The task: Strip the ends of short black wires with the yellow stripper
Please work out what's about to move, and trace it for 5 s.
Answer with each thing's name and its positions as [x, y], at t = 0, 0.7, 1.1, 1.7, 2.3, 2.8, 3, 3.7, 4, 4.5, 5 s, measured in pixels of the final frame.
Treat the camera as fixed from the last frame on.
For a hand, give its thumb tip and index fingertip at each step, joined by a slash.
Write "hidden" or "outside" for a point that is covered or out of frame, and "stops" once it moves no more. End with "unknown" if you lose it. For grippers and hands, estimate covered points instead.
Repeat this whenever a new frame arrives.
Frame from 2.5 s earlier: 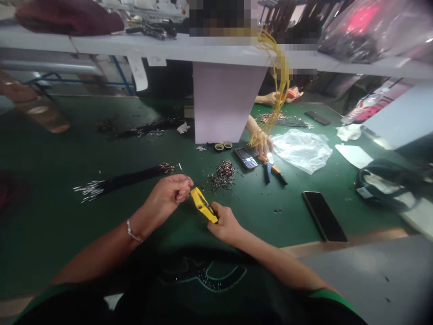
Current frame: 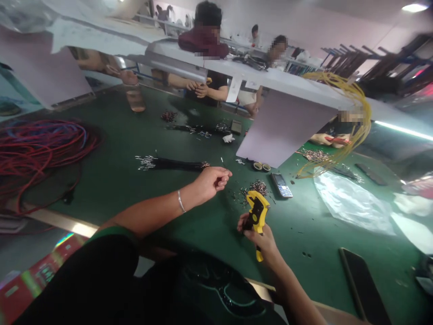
yellow and black wire stripper: [258, 215] [257, 213] [261, 215] [262, 211] [258, 212] [253, 216] [253, 216] [254, 217] [254, 218] [254, 219] [248, 221]
short black wire: [231, 177] [228, 173] [226, 174] [227, 175] [233, 173] [242, 179] [243, 181] [244, 183] [243, 184] [244, 185] [244, 188]
left hand: [230, 176]/[231, 176] [225, 173]/[226, 172] [224, 174]/[225, 172] [225, 173]/[226, 174] [230, 173]/[231, 172] [239, 180]/[240, 180] [240, 182]/[242, 182] [240, 189]/[242, 185] [239, 190]/[242, 186] [240, 190]/[243, 187] [242, 189]/[243, 191]
right hand: [246, 231]/[244, 219] [244, 226]/[241, 218] [249, 233]/[245, 223] [247, 223]/[246, 217] [246, 234]/[240, 220] [243, 241]/[236, 226] [243, 241]/[236, 226] [245, 236]/[240, 231] [245, 236]/[240, 233] [244, 235]/[242, 235] [236, 236]/[240, 235]

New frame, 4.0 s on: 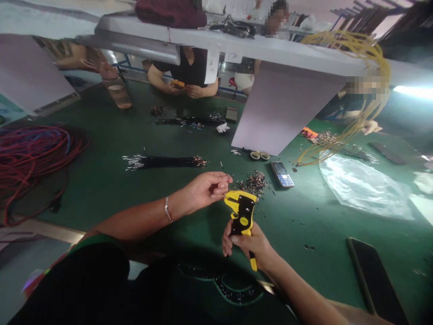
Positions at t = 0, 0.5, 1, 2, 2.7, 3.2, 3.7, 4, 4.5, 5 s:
yellow and black wire stripper: [243, 217] [244, 217] [239, 218] [235, 219] [237, 220] [235, 217] [231, 213] [230, 211] [233, 210] [234, 210]
short black wire: [231, 180] [231, 181] [231, 184] [227, 189] [229, 190] [226, 187] [229, 186] [230, 184] [231, 181] [230, 179]
left hand: [227, 186]/[229, 182] [227, 186]/[230, 182] [229, 185]/[230, 188] [230, 189]/[228, 192] [229, 189]/[227, 190] [224, 189]/[226, 188] [229, 185]/[228, 186] [230, 187]/[230, 185] [229, 184]/[229, 181] [227, 180]/[230, 177]
right hand: [232, 239]/[229, 234] [231, 237]/[231, 236] [227, 235]/[231, 234] [237, 236]/[237, 234] [238, 235]/[238, 233] [237, 234]/[236, 232] [238, 230]/[241, 226] [238, 229]/[243, 224] stops

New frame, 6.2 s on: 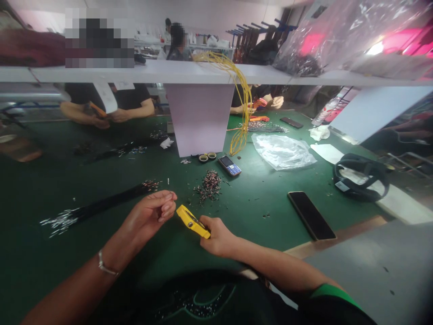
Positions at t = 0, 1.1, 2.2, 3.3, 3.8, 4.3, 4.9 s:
short black wire: [176, 200] [175, 198] [175, 198] [174, 198] [174, 197] [174, 197] [166, 190]
left hand: [175, 201]/[175, 201] [176, 201]/[174, 199] [175, 201]/[173, 199] [174, 202]/[174, 199] [174, 200]/[173, 198] [174, 200]/[174, 198] [166, 193]/[165, 191]

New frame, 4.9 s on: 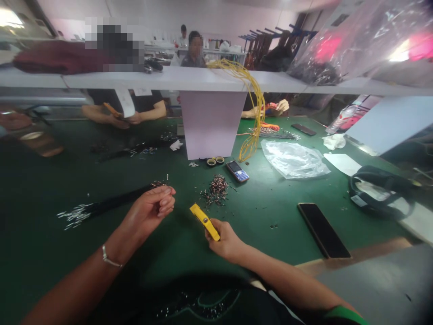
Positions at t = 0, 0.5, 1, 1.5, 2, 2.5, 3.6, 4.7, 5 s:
yellow and black wire stripper: [205, 222] [214, 218] [213, 223] [212, 221] [212, 221] [212, 223] [211, 224] [203, 224] [213, 220]
short black wire: [175, 193] [174, 191] [182, 190] [183, 191] [184, 192] [185, 194] [186, 195] [187, 196] [183, 191]
left hand: [174, 196]/[174, 194] [171, 193]/[172, 193] [180, 189]/[181, 190] [182, 191]/[183, 191] [184, 192]/[184, 193] [185, 193]/[186, 194] [186, 194]/[187, 195] [187, 194]/[188, 194] [182, 190]/[183, 191]
right hand: [212, 243]/[210, 238] [215, 244]/[210, 236] [216, 255]/[204, 243] [213, 253]/[201, 241] [213, 254]/[201, 242] [209, 255]/[201, 244] [201, 250]/[207, 248] [210, 245]/[206, 242] [209, 245]/[209, 239]

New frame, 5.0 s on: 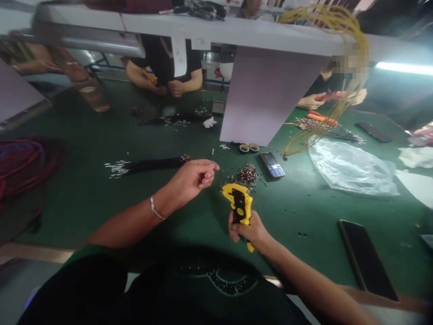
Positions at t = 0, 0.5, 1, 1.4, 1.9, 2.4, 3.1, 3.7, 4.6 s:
yellow and black wire stripper: [240, 207] [242, 203] [244, 201] [248, 183] [251, 184] [254, 184] [259, 181] stops
short black wire: [218, 170] [217, 167] [219, 169] [228, 177] [232, 181] [230, 180] [231, 185] [225, 174] [230, 183]
left hand: [217, 169]/[219, 170] [215, 166]/[217, 168] [217, 168]/[219, 169] [228, 175]/[229, 181] [233, 184]/[235, 187] [231, 182]/[231, 184] [229, 178]/[228, 180] [226, 174]/[225, 176] [231, 180]/[229, 182]
right hand: [232, 229]/[233, 223] [235, 232]/[227, 217] [235, 229]/[228, 215] [233, 202]/[232, 193] [233, 206]/[234, 198] [237, 205]/[236, 195] [242, 200]/[241, 192] [244, 200]/[244, 191] [240, 202]/[241, 193]

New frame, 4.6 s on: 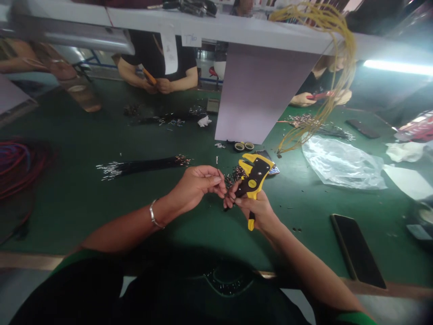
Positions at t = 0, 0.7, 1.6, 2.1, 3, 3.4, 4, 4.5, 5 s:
yellow and black wire stripper: [253, 180] [235, 192] [237, 193] [236, 194] [236, 195] [230, 198] [223, 201] stops
short black wire: [223, 182] [209, 169] [211, 170] [209, 171] [208, 171] [206, 166] stops
left hand: [224, 179]/[222, 181] [204, 157]/[203, 159] [207, 161]/[208, 163] [207, 162]/[207, 163] [206, 162]/[206, 162] [205, 159]/[206, 160] [207, 163]/[206, 164] stops
right hand: [233, 200]/[234, 192] [224, 220]/[219, 205] [227, 223]/[220, 209] [225, 221]/[220, 211] [223, 217]/[224, 215] [215, 219]/[220, 218] [215, 220]/[217, 216] stops

